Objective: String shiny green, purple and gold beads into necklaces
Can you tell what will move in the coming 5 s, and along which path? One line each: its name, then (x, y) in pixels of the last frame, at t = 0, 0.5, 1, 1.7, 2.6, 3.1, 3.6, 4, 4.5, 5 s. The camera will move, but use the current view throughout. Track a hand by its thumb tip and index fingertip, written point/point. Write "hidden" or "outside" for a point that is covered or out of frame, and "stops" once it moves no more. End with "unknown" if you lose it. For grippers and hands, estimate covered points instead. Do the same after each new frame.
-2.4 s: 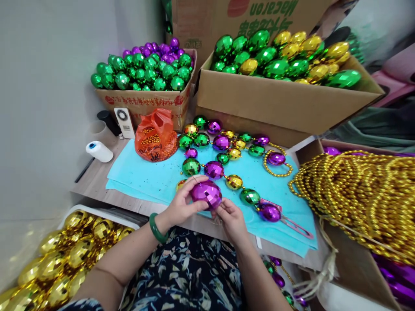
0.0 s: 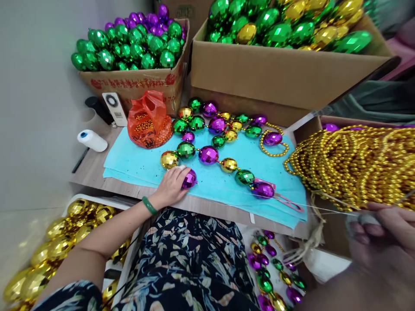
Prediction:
large purple faceted bead: (188, 179) (188, 177) (187, 179) (196, 178) (201, 181) (213, 187) (214, 180) stops
long threaded needle: hidden (352, 208) (273, 191) (231, 212) (231, 214) (232, 213) (227, 205) (254, 203) (290, 210) hidden
left hand: (190, 189)/(191, 169) (198, 210)/(202, 199) (188, 179)/(177, 178) (195, 175)/(197, 175) (207, 190)/(197, 182) (221, 207)/(200, 185) (196, 181)/(194, 176) (184, 173)/(183, 175) (200, 183)/(208, 176) (206, 180)/(207, 181)

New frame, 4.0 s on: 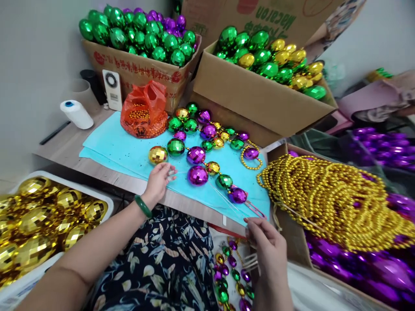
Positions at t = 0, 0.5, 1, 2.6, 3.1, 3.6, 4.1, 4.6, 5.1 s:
large purple faceted bead: (198, 175) (198, 175) (198, 175) (161, 166) (153, 158) (158, 162) (167, 172) (242, 187) (307, 225)
long threaded needle: (230, 202) (258, 210) hidden hidden hidden hidden hidden hidden hidden
left hand: (172, 164)/(170, 166) (184, 179)/(194, 172) (190, 177)/(191, 178) (162, 177)/(165, 157) (155, 167)/(158, 149) (159, 172)/(163, 151) (166, 184)/(172, 161) (151, 158)/(154, 160) (153, 157)/(158, 149)
right hand: (247, 219)/(245, 223) (270, 223)/(271, 225) (276, 216)/(271, 215) unknown

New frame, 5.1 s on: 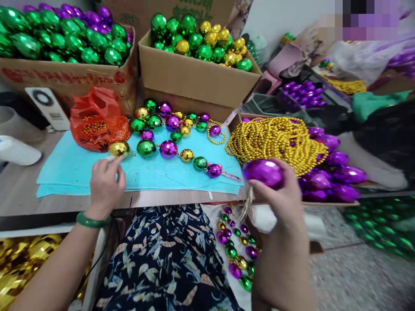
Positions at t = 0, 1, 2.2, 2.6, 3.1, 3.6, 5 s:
large purple faceted bead: (265, 175) (187, 170) stops
long threaded needle: hidden hidden (174, 178) (173, 178) (183, 183) hidden (168, 180)
left hand: (126, 168)/(128, 158) (116, 158)/(122, 156) (177, 221)/(177, 220) (191, 195)/(192, 197) (188, 191)/(192, 189) (188, 186)/(193, 183) (167, 185)/(171, 181)
right hand: (251, 177)/(272, 158) (181, 177)/(183, 162) (197, 191)/(192, 191) (183, 202)/(186, 212) (201, 196)/(199, 198) unknown

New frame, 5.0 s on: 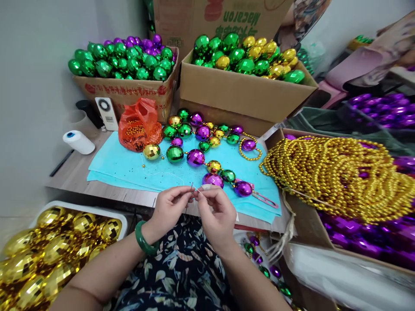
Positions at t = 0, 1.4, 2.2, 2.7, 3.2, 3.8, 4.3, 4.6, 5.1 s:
long threaded needle: (193, 188) (177, 179) (193, 174) (190, 178) (198, 171) (217, 147) (243, 148) (227, 157) (200, 168)
small gold spacer bead: hidden hidden hidden hidden hidden (218, 175) (226, 177) (231, 178) hidden
left hand: (191, 194)/(195, 190) (179, 178)/(184, 180) (178, 180)/(178, 167) (189, 171)/(191, 174) (201, 184)/(203, 179) (164, 121)/(163, 122) (156, 126)/(156, 128) (176, 130)/(171, 124) (173, 123)/(173, 125)
right hand: (200, 194)/(198, 199) (276, 201)/(277, 194) (207, 180)/(207, 183) (206, 180)/(203, 179) (200, 177)/(198, 178) (220, 174)/(219, 175) (239, 176)/(242, 175) (232, 178)/(233, 179) (215, 185)/(213, 187)

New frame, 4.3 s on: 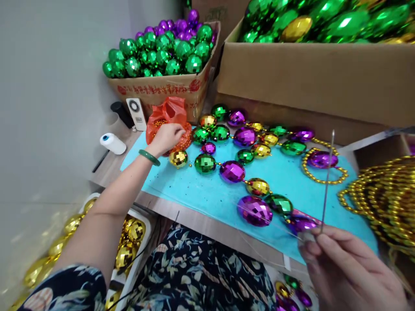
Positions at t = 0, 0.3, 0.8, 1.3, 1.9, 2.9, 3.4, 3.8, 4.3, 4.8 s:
large green faceted bead: (200, 136) (203, 133) (202, 134) (201, 167) (222, 202) (217, 220) (224, 232) (221, 227) (215, 220) (210, 210)
long threaded needle: (327, 183) (289, 188) (240, 196) (227, 208) (238, 227) (227, 225) (229, 228) (230, 230) (231, 232) (232, 227)
small gold spacer bead: (285, 222) (294, 226) hidden hidden hidden hidden hidden hidden hidden hidden
left hand: (184, 130)/(184, 132) (208, 135)/(202, 126) (205, 131)/(205, 131) (197, 168)/(199, 160) (224, 218)/(205, 178) (211, 256)/(208, 194) (212, 271)/(216, 205) (213, 264)/(216, 204) (203, 238)/(210, 192) (198, 223)/(206, 184)
right hand: (314, 231)/(318, 227) (298, 230)/(295, 225) (262, 230)/(257, 228) (253, 250)/(250, 250) (248, 243)/(245, 240) (235, 238)/(233, 235) (236, 241)/(235, 238) (237, 237)/(235, 235) (239, 241)/(238, 239) (240, 241)/(238, 238)

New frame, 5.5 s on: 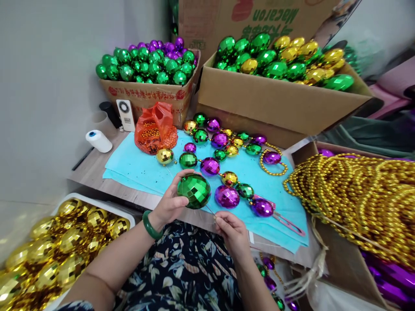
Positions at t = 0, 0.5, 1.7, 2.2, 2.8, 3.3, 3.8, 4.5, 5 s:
large green faceted bead: (194, 191) (194, 192) (213, 198) (208, 200) (208, 198) (208, 202) (208, 203) (203, 204) (207, 204)
long threaded needle: (209, 210) (209, 210) hidden (195, 179) (193, 177) (192, 181) (192, 181) (215, 171) (256, 160)
left hand: (188, 199)/(191, 172) (190, 204)/(192, 172) (194, 191)/(197, 171) (160, 130)/(159, 129) (158, 129)/(158, 128) (182, 164)/(184, 162) (183, 167)/(184, 164) (215, 175)/(217, 177) (213, 219)/(215, 190)
right hand: (216, 217)/(214, 218) (214, 216)/(213, 217) (217, 212)/(217, 216) (214, 211)/(213, 217) (214, 210)/(214, 216) (216, 214)/(215, 219) (218, 216)/(217, 221) (213, 194)/(211, 187) (244, 195)/(239, 193)

